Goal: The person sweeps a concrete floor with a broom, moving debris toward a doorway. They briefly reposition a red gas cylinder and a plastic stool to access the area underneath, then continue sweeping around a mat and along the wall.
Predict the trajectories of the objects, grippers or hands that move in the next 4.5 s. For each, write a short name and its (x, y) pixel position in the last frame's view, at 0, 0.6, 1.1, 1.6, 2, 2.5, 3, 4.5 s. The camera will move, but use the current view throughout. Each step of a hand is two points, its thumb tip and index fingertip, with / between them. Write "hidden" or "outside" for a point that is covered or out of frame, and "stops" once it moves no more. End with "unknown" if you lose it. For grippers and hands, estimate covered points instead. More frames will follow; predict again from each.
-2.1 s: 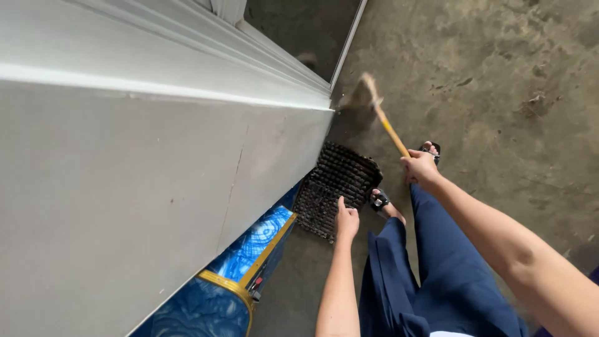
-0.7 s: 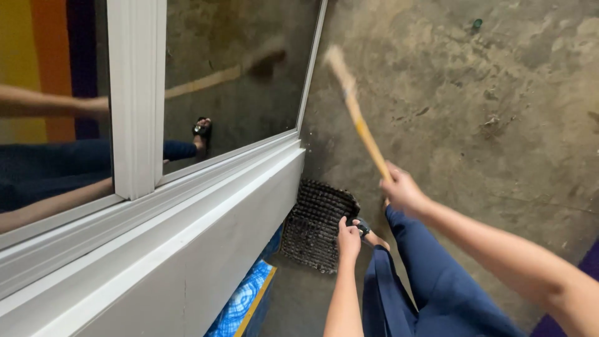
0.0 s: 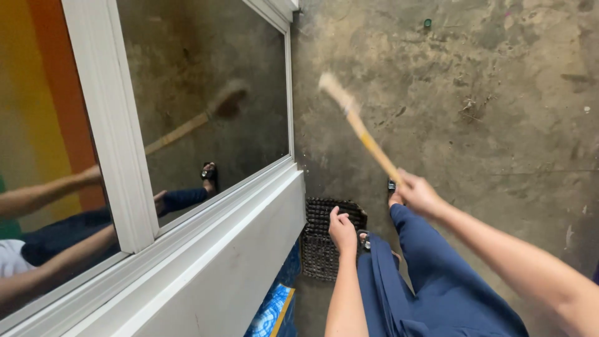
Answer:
wooden-handled broom: (358, 128) (442, 90) (436, 59) (529, 213) (494, 79) (459, 194) (511, 87) (561, 180)
left hand: (341, 215)/(338, 206) (352, 198)/(350, 191) (356, 159)/(346, 143) (327, 100)/(324, 87) (349, 97)/(347, 87) (350, 86)/(351, 76) (338, 93)/(338, 83) (494, 125)/(496, 119)
right hand: (398, 183)/(397, 169) (468, 177)/(469, 153) (443, 150)/(452, 139) (477, 214)/(480, 220) (445, 142)/(451, 140) (431, 190)/(429, 195) (435, 145)/(445, 143) (503, 178)/(496, 183)

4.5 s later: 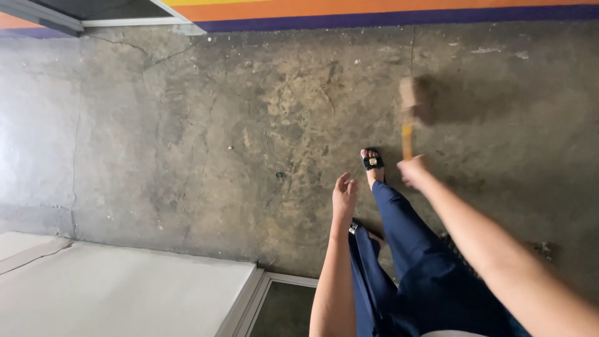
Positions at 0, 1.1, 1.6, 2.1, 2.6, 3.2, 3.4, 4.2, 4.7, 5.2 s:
wooden-handled broom: (408, 120) (328, 93) (432, 31) (327, 34) (247, 62) (212, 97) (269, 80) (259, 95) (168, 132) (165, 76)
left hand: (353, 182)/(349, 174) (349, 155)/(344, 152) (339, 165)/(334, 162) (332, 179)/(327, 177) (287, 175)/(282, 173) (268, 204)/(265, 204) (265, 201)/(262, 201) (266, 207)/(265, 207) (257, 193)/(256, 192) (240, 175)/(236, 177)
right hand: (402, 163)/(407, 168) (390, 129)/(387, 125) (419, 76)/(424, 75) (378, 81)/(378, 60) (305, 84)/(301, 70) (268, 117)/(264, 104) (293, 124)/(295, 120) (279, 128)/(282, 124) (217, 126)/(216, 120) (192, 70)/(194, 69)

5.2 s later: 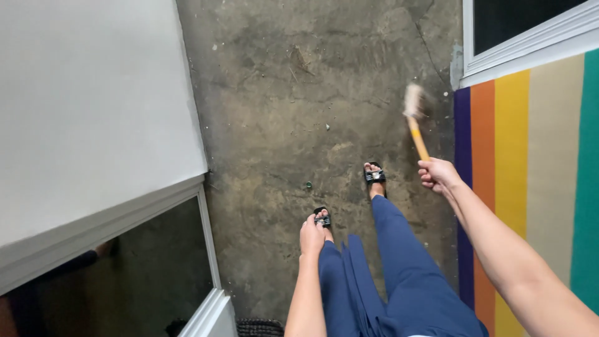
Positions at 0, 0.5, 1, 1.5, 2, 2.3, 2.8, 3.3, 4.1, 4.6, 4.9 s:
wooden-handled broom: (414, 124) (432, 71) (312, 196) (319, 196) (324, 256) (326, 144) (272, 231) (237, 175) (207, 182) (189, 274) (180, 187)
left hand: (319, 222)/(314, 213) (367, 196)/(356, 188) (346, 235)/(338, 233) (396, 305)/(393, 301) (347, 243)/(340, 240) (340, 246)/(335, 243) (329, 251)/(324, 249) (272, 248)/(267, 246) (284, 301)/(284, 301) (240, 262)/(241, 262) (228, 255)/(232, 254)
right hand: (423, 161)/(425, 161) (438, 108)/(441, 108) (368, 254)/(368, 253) (364, 183)/(367, 179) (378, 241)/(372, 237) (375, 131)/(372, 130) (321, 223)/(322, 220) (283, 207)/(283, 206) (239, 181)/(240, 181) (216, 256)/(215, 255) (194, 166)/(194, 165)

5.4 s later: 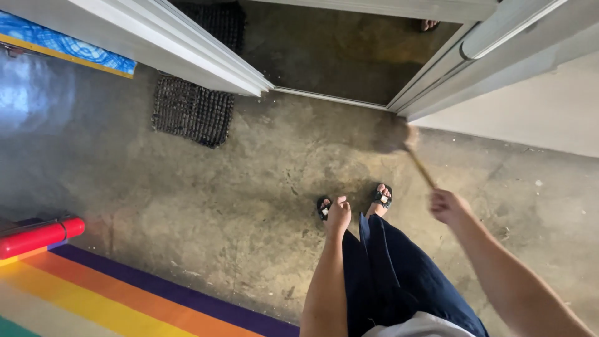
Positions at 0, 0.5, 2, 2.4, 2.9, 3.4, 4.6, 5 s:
wooden-handled broom: (410, 152) (383, 145) (420, 151) (390, 141) (424, 162) (451, 191) (586, 200) (578, 209)
left hand: (345, 204)/(343, 199) (341, 196)/(341, 195) (320, 153)/(318, 150) (325, 153)/(325, 151) (312, 166)/(311, 161) (339, 180)/(339, 177) (403, 227)/(400, 219) (422, 229)/(421, 222)
right hand: (431, 190)/(434, 192) (405, 180)/(403, 182) (422, 162)/(424, 162) (388, 161)/(390, 164) (410, 187)/(412, 191) (435, 212)/(438, 215) (570, 221)/(571, 224) (558, 231)/(562, 236)

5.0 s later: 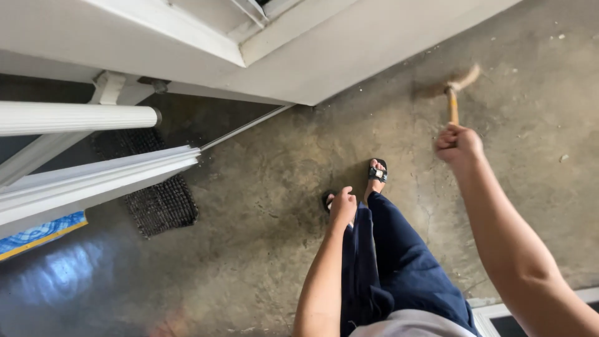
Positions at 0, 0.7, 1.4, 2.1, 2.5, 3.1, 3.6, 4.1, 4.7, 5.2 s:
wooden-handled broom: (453, 96) (373, 154) (469, 176) (514, 176) (425, 222) (370, 254) (463, 272) (435, 291) (462, 277) (565, 235)
left hand: (351, 195)/(349, 188) (328, 208)/(327, 207) (315, 240)/(313, 233) (407, 268)/(406, 257) (373, 271)/(372, 261) (342, 294)/(341, 285) (345, 295)/(343, 286) (381, 298)/(380, 290) (449, 313)/(446, 301) (421, 278)/(418, 270)
right hand: (452, 125)/(456, 128) (379, 208)/(379, 211) (452, 222)/(454, 222) (487, 237)/(488, 231) (459, 262)/(456, 262) (387, 309)/(385, 301) (458, 324)/(461, 312) outside/(459, 329) (487, 332)/(483, 322) (541, 297)/(541, 289)

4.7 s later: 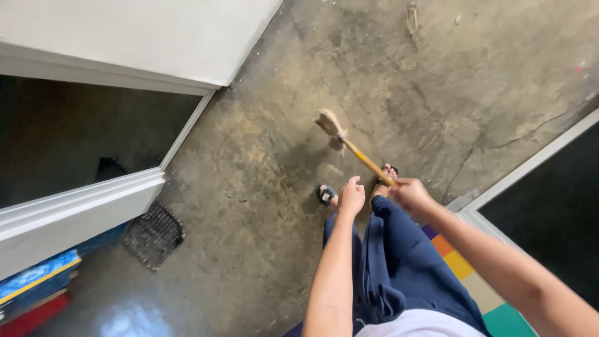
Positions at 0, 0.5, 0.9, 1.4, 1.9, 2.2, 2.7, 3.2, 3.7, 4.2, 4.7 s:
wooden-handled broom: (352, 147) (401, 57) (370, 46) (285, 38) outside outside outside outside outside outside outside
left hand: (359, 188)/(357, 180) (333, 173)/(331, 168) (309, 104)/(306, 94) (276, 112)/(270, 111) (274, 104)/(270, 105) (294, 38)/(287, 38) (285, 37)/(280, 39) outside outside outside outside
right hand: (395, 186)/(391, 181) (413, 124)/(414, 118) (403, 88)/(404, 86) (295, 100)/(297, 101) (386, 6)/(389, 6) (341, 14)/(343, 16) outside outside outside outside outside

